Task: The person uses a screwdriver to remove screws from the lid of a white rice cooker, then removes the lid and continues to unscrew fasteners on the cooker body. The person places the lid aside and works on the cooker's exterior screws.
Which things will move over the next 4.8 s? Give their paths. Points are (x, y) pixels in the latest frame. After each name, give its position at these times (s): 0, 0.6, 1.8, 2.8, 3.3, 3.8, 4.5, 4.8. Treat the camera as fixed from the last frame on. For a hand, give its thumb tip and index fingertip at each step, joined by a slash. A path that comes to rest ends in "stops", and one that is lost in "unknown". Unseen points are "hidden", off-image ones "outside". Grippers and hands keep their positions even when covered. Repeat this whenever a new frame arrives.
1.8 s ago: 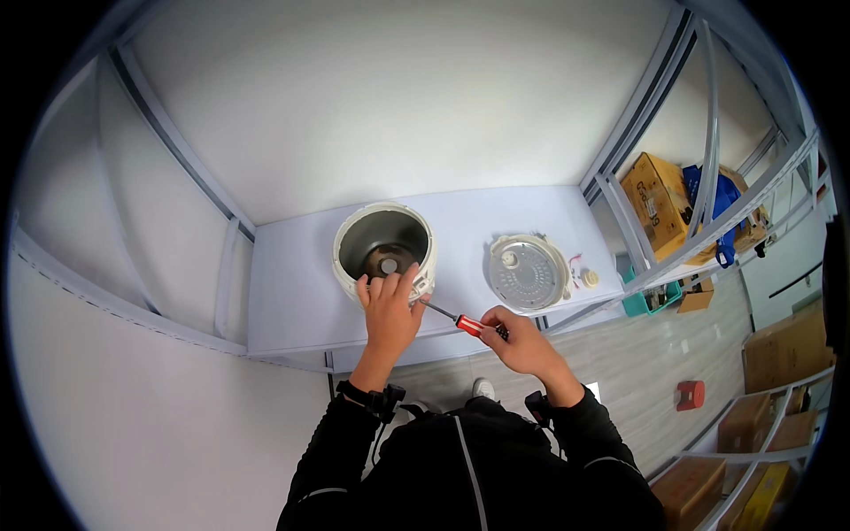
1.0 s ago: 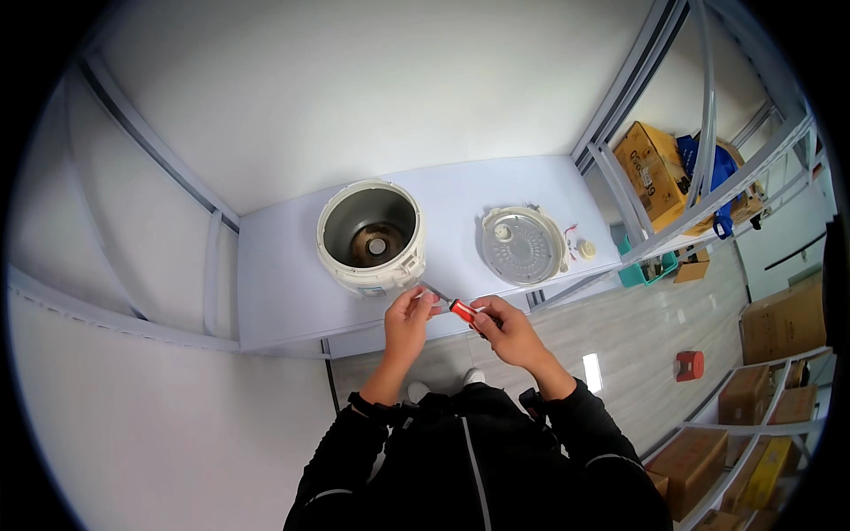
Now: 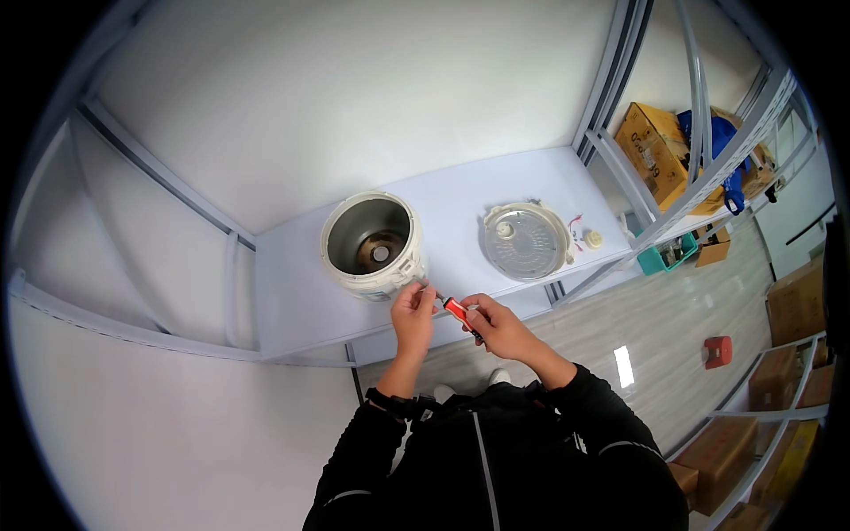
right hand: (467, 313)/(460, 308) (458, 316)/(458, 299) (474, 304)/(459, 313) (453, 331)/(460, 308) (456, 327)/(452, 326) (467, 310)/(458, 310) (458, 321)/(457, 306) (453, 342)/(459, 314)

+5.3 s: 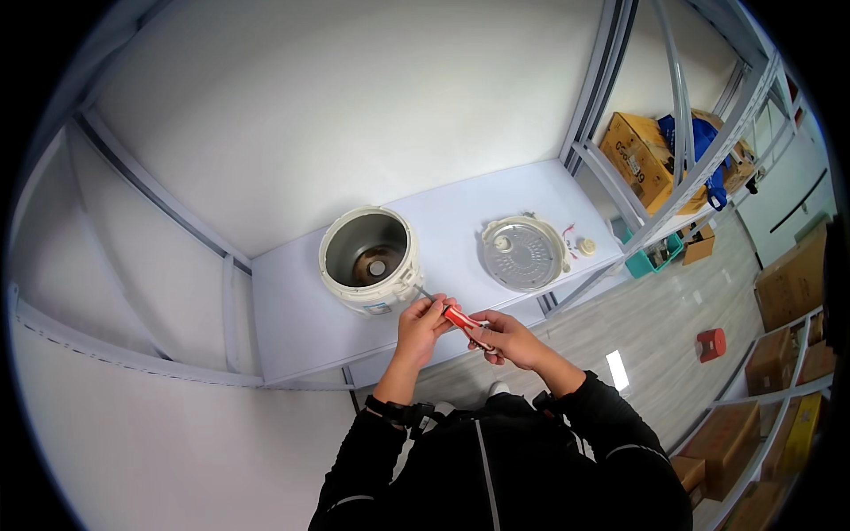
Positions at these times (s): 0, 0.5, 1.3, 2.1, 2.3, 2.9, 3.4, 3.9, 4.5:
red-handled screwdriver: (453, 315) (459, 310) (462, 314) (518, 307) (532, 294) (544, 261) (534, 254) (485, 253) (438, 263)
small metal screw: hidden hidden (425, 294) (479, 288) (478, 289) stops
left hand: (437, 300)/(444, 297) (417, 286)/(423, 284) (418, 288)/(423, 285) (473, 275)/(477, 281) (473, 285)/(467, 286) (468, 293)/(459, 283) (452, 304)/(448, 300) (419, 306)/(393, 301) (410, 303)/(397, 303)
right hand: (471, 333)/(466, 324) (474, 339)/(478, 310) (478, 341)/(473, 319) (536, 327)/(526, 308) (551, 311)/(539, 294) (563, 277)/(549, 262) (553, 272)/(539, 256) (487, 285)/(473, 271) (435, 295)/(424, 268)

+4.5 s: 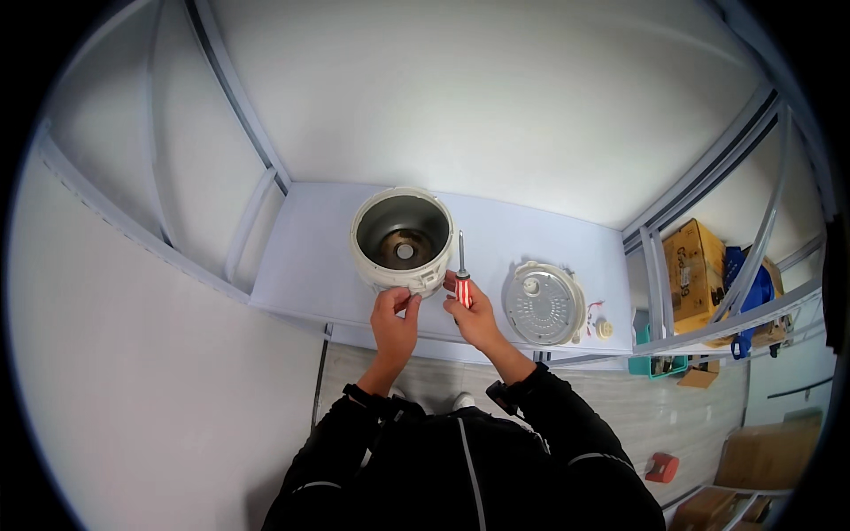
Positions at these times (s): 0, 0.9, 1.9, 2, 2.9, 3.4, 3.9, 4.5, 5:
red-handled screwdriver: (462, 275) (463, 274) (537, 283) (537, 283) (441, 289) (377, 266) (442, 281) (514, 303) (513, 302)
white rice cooker body: (402, 242) (402, 242) (402, 242) (402, 242) (402, 242) (405, 239) (395, 255) (394, 268) (395, 269)
white plastic rim ring: (402, 234) (402, 234) (402, 234) (402, 234) (402, 234) (404, 232) (431, 234) (491, 242) (486, 241)
small white plastic hinge cover: (424, 285) (431, 298) (458, 304) stops
left hand: (418, 298)/(405, 293) (415, 304)/(409, 299) (444, 324)/(447, 319) (445, 324)/(448, 318) (363, 251)/(344, 225) (373, 258)/(363, 214) (363, 284)/(361, 250) (386, 319)/(368, 302) (381, 314)/(368, 287)
right hand: (444, 303)/(446, 272) (449, 304)/(446, 284) (525, 309)/(525, 298) (524, 308)/(524, 298) (446, 309)/(443, 296) (378, 290)/(381, 281) (417, 305)/(421, 295) (459, 305)/(478, 293) (462, 305)/(487, 293)

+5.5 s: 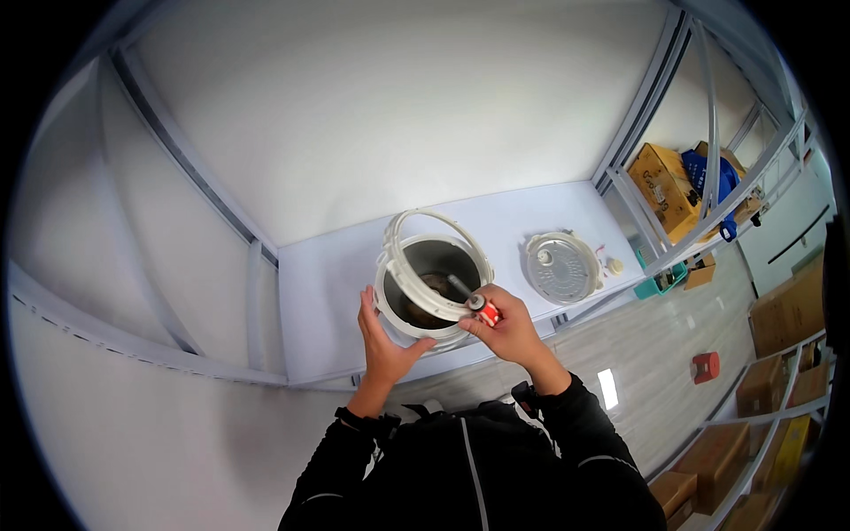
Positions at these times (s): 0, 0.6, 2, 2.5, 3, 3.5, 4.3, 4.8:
red-handled screwdriver: (477, 303) (439, 323) (480, 287) (452, 296) (489, 268) (552, 278) (594, 288) (564, 284)
white rice cooker body: (429, 288) (434, 287) (421, 275) (405, 272) (422, 263) stops
white plastic rim ring: (437, 265) (434, 280) (420, 268) (405, 263) (423, 253) stops
left hand: (434, 339)/(362, 292) (424, 341)/(376, 287) (418, 319)/(425, 307) (373, 303)/(381, 285) (406, 300)/(409, 281) (503, 322)/(501, 308) (483, 318)/(477, 303) (485, 307)/(478, 301)
right hand: (462, 323)/(472, 305) (450, 335)/(450, 322) (484, 309)/(472, 286) (469, 319)/(448, 301) (492, 290)/(481, 277) (545, 298)/(543, 293) (588, 308)/(587, 302) (563, 304)/(561, 297)

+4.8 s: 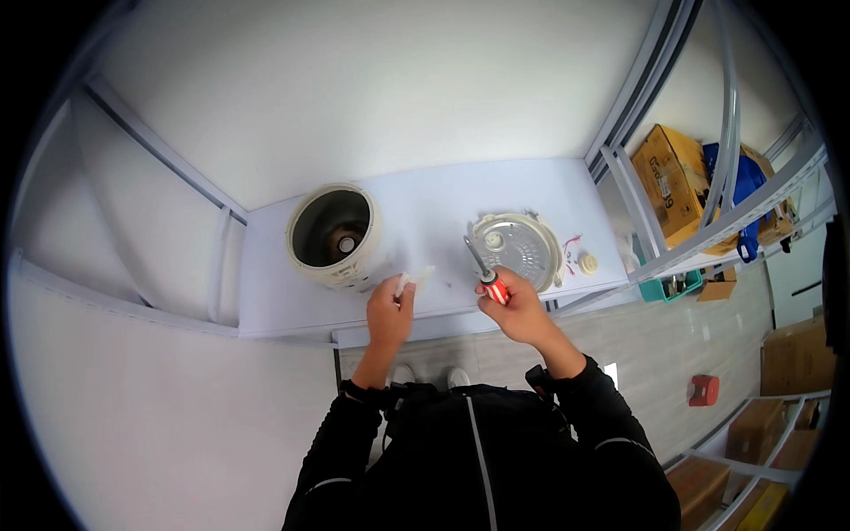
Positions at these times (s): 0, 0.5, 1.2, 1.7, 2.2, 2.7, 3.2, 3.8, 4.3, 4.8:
red-handled screwdriver: (487, 276) (406, 276) (382, 260) (385, 256) (386, 255) (384, 251) (385, 251) (386, 255) (425, 242) (491, 250)
small white plastic hinge cover: (413, 279) (387, 302) (363, 282) (357, 275) (355, 274) stops
left hand: (408, 287)/(404, 279) (389, 311)/(376, 302) (364, 287)/(334, 257) (369, 287)/(349, 261) (366, 286)/(350, 263) (363, 285)/(350, 263) (365, 283)/(351, 263) (368, 285)/(352, 263) (369, 278)/(350, 253) (442, 294)/(441, 280)
right hand: (482, 299)/(481, 291) (404, 299)/(402, 287) (372, 288)/(378, 276) (375, 283)/(383, 270) (372, 284)/(382, 271) (372, 284)/(384, 268) (371, 281)/(387, 264) (382, 278)/(389, 266) (420, 264)/(425, 255) (478, 272)/(484, 262)

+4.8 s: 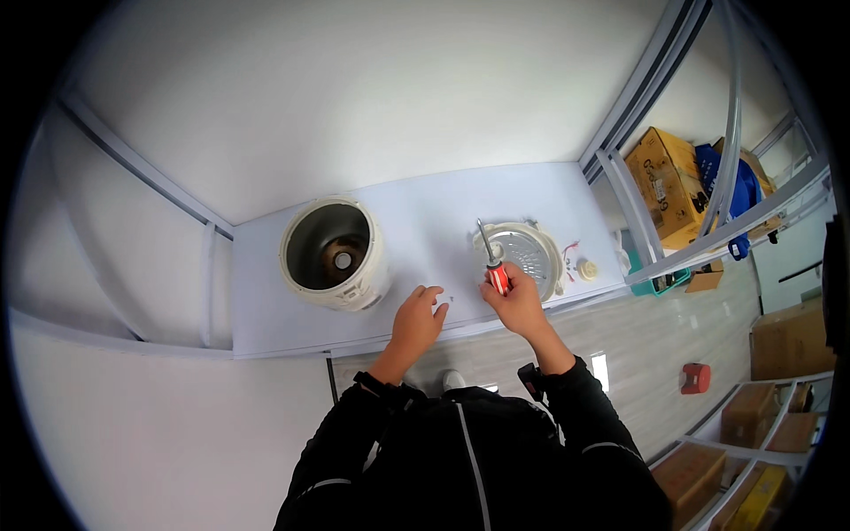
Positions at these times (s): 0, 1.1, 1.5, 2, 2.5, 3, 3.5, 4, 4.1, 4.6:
red-handled screwdriver: (494, 263) (508, 309) (490, 319) (489, 326) (447, 332) (411, 338) (409, 340) (403, 337) stops
small metal screw: (450, 299) (451, 297) (438, 305) (436, 317) (404, 307) (376, 306) (381, 299) hidden hidden hidden
left hand: (444, 308)/(442, 293) (444, 303)/(449, 294) (428, 308)/(433, 299) (432, 319)/(435, 314) (390, 304)/(400, 300) (368, 304)/(378, 300) (374, 296)/(383, 293) (377, 296)/(385, 293) (381, 300)/(390, 296) (384, 300)/(388, 304)
right hand: (482, 286)/(487, 276) (516, 332)/(513, 306) (503, 339)/(494, 316) (513, 340)/(496, 320) (469, 356)/(456, 331) (439, 372)/(421, 352) (424, 375)/(416, 353) (417, 367)/(420, 342) (418, 364)/(422, 340) (411, 369)/(424, 343)

